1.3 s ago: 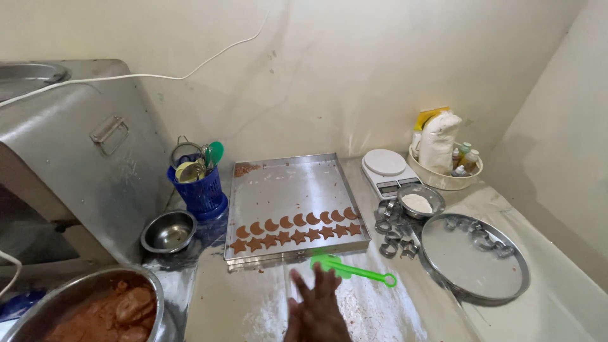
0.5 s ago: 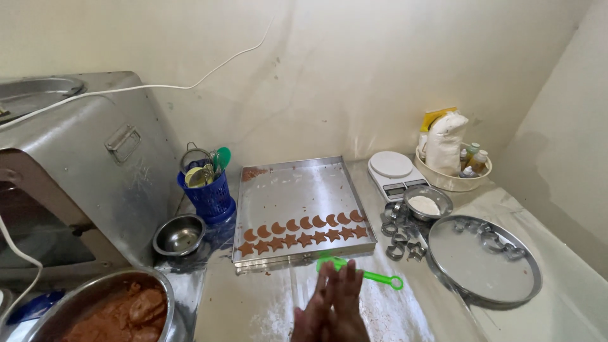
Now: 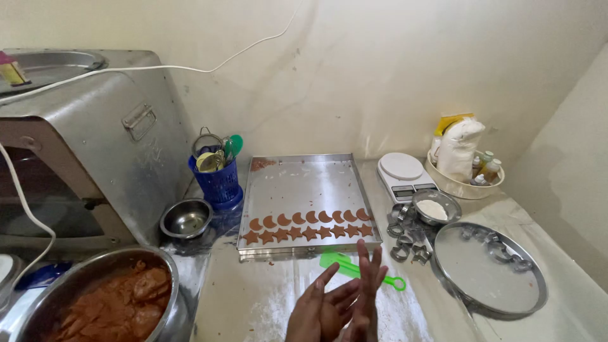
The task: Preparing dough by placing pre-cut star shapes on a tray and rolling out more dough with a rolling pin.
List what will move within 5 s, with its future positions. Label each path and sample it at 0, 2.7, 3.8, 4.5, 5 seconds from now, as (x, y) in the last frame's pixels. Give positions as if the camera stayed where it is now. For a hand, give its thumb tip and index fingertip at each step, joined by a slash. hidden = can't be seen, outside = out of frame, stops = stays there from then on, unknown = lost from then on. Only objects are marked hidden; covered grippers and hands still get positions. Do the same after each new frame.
left hand: (320, 280)/(338, 265) (150, 307)/(121, 293) unknown
right hand: (360, 312)/(360, 260) (313, 306)/(311, 293) (317, 314)/(313, 292) stops

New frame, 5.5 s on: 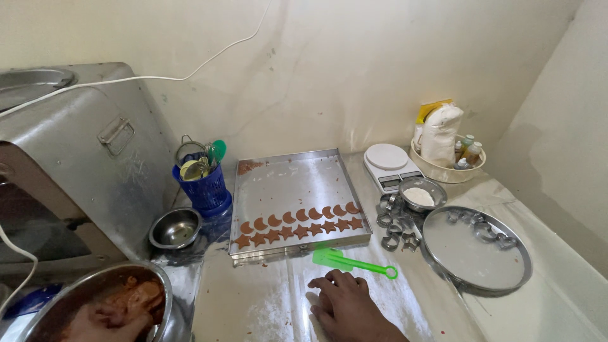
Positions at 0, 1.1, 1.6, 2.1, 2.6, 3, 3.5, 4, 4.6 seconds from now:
smooth brown dough ball: hidden (329, 298) (323, 291) (158, 272) (140, 331) stops
brown dough portion: (109, 315) (357, 269) (370, 260) (363, 263) (341, 271) (326, 297) hidden hidden hidden
left hand: (146, 315)/(116, 321) (320, 297)/(308, 270) (333, 303)/(322, 267) (173, 275)/(142, 260) (294, 278)/(284, 257) (335, 276)/(320, 299) (310, 282)/(315, 253) (322, 285)/(335, 257) (312, 279)/(342, 270)
right hand: (315, 311)/(309, 289) (368, 239)/(352, 254) (372, 238)/(369, 244) (364, 245)/(363, 241) (361, 240)/(336, 244) (343, 253)/(319, 252) (317, 309)/(315, 258) (332, 294)/(329, 250) (317, 283)/(322, 248)

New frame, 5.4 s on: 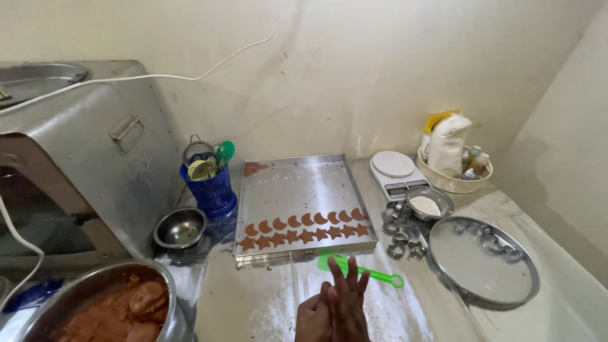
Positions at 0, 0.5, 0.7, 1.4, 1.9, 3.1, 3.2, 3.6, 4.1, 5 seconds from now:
brown dough portion: hidden hidden hidden (315, 314) hidden (345, 299) (338, 313) (326, 311) hidden hidden
left hand: (328, 284)/(346, 300) (327, 282)/(348, 273) (294, 279)/(334, 261) (295, 275)/(318, 256) (328, 286)/(343, 309) (338, 310)/(333, 277) (353, 315)/(347, 287) (292, 276)/(323, 263) (305, 286)/(332, 270) (327, 301)/(344, 277)
right hand: (328, 295)/(323, 273) (322, 309)/(311, 288) (311, 301)/(317, 270) (310, 311)/(305, 281) (329, 297)/(327, 274) (360, 264)/(329, 279) (356, 269)/(331, 280) (339, 309)/(337, 260) (333, 277)/(335, 251) (323, 320)/(332, 280)

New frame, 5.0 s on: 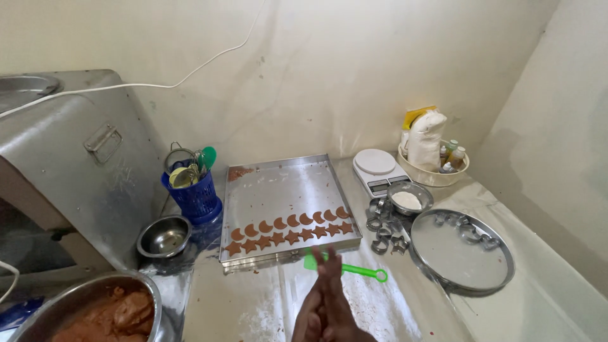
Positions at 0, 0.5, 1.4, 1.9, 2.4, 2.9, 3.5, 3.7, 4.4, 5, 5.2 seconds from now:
brown dough portion: hidden hidden (308, 312) (294, 320) (295, 318) (296, 319) (298, 307) (299, 310) (301, 326) (295, 317) (285, 315)
left hand: (311, 295)/(328, 271) (266, 285)/(310, 255) (281, 272)/(316, 270) (267, 264)/(307, 263) (271, 266)/(305, 275) (276, 265)/(306, 274) (281, 271)/(307, 271) (306, 286)/(315, 269) (255, 274)/(305, 256) (242, 272)/(290, 244) (227, 276)/(275, 242)
right hand: (307, 314)/(314, 275) (297, 302)/(299, 269) (295, 339)/(299, 298) outside/(286, 296) (289, 334)/(292, 303) (295, 336)/(289, 301) (309, 309)/(305, 276) (315, 301)/(297, 278) (325, 292)/(300, 255) (328, 284)/(321, 245) (291, 313)/(291, 290)

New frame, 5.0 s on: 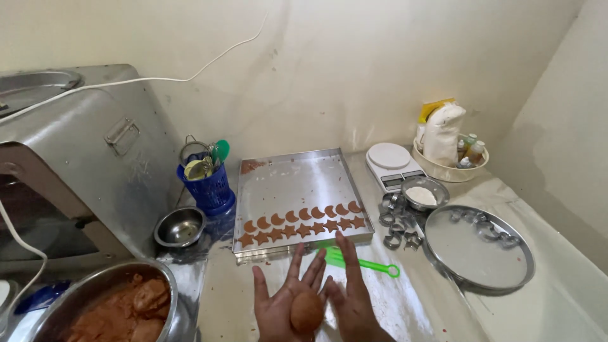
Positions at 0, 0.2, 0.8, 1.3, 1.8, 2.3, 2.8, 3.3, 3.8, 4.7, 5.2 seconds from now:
brown dough portion: (307, 312) (298, 309) (327, 314) hidden hidden hidden (317, 323) (305, 325) (309, 325) stops
green plastic spatula: (360, 263) (360, 263) (360, 263) (354, 263) (386, 224) (383, 229) stops
left hand: (256, 265)/(303, 240) (241, 269)/(288, 237) (296, 273)/(306, 267) (365, 328)/(340, 278) (347, 310)/(326, 263) (365, 317)/(343, 271) (279, 300)/(282, 300) outside outside outside outside
right hand: (341, 280)/(335, 242) (303, 308)/(303, 285) (330, 298)/(329, 286) (362, 270)/(364, 266) (396, 236)/(390, 230) (386, 235)/(387, 218) (327, 283)/(321, 267) (324, 283)/(316, 267) (327, 286)/(320, 270) (324, 290)/(317, 273) (328, 286)/(323, 271)

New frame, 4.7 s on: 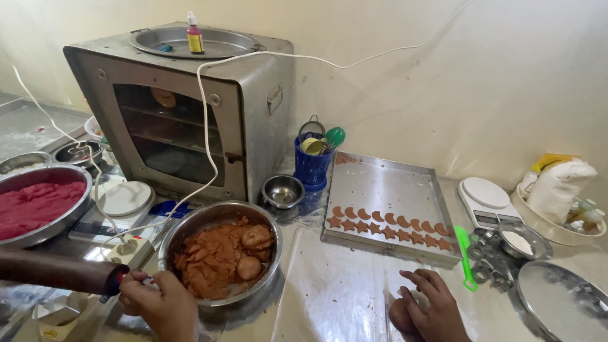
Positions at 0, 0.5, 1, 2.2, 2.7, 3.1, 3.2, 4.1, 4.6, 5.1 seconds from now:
brown dough portion: (404, 315) (409, 316) (465, 311) stops
wooden rolling pin with blue handles: (52, 270) (179, 181) (389, 249) (430, 287) (431, 316) (423, 306) (423, 316) (424, 309) (423, 321) (422, 295)
left hand: (158, 282)/(147, 280) (263, 295)/(257, 302) (320, 319)/(323, 311) (332, 292)/(334, 279) (344, 305)/(342, 302) (344, 271)/(331, 284) (341, 282)/(328, 294) (344, 270)/(330, 283) (340, 284)/(328, 296) (347, 260)/(333, 274)
right hand: (406, 291)/(402, 274) (412, 289)/(409, 274) (479, 284)/(442, 247) (523, 299)/(550, 321) (478, 305)/(491, 338) (476, 294)/(483, 322) (478, 307)/(485, 333) (477, 300)/(483, 327) (480, 322)/outside (473, 291)/(476, 311)

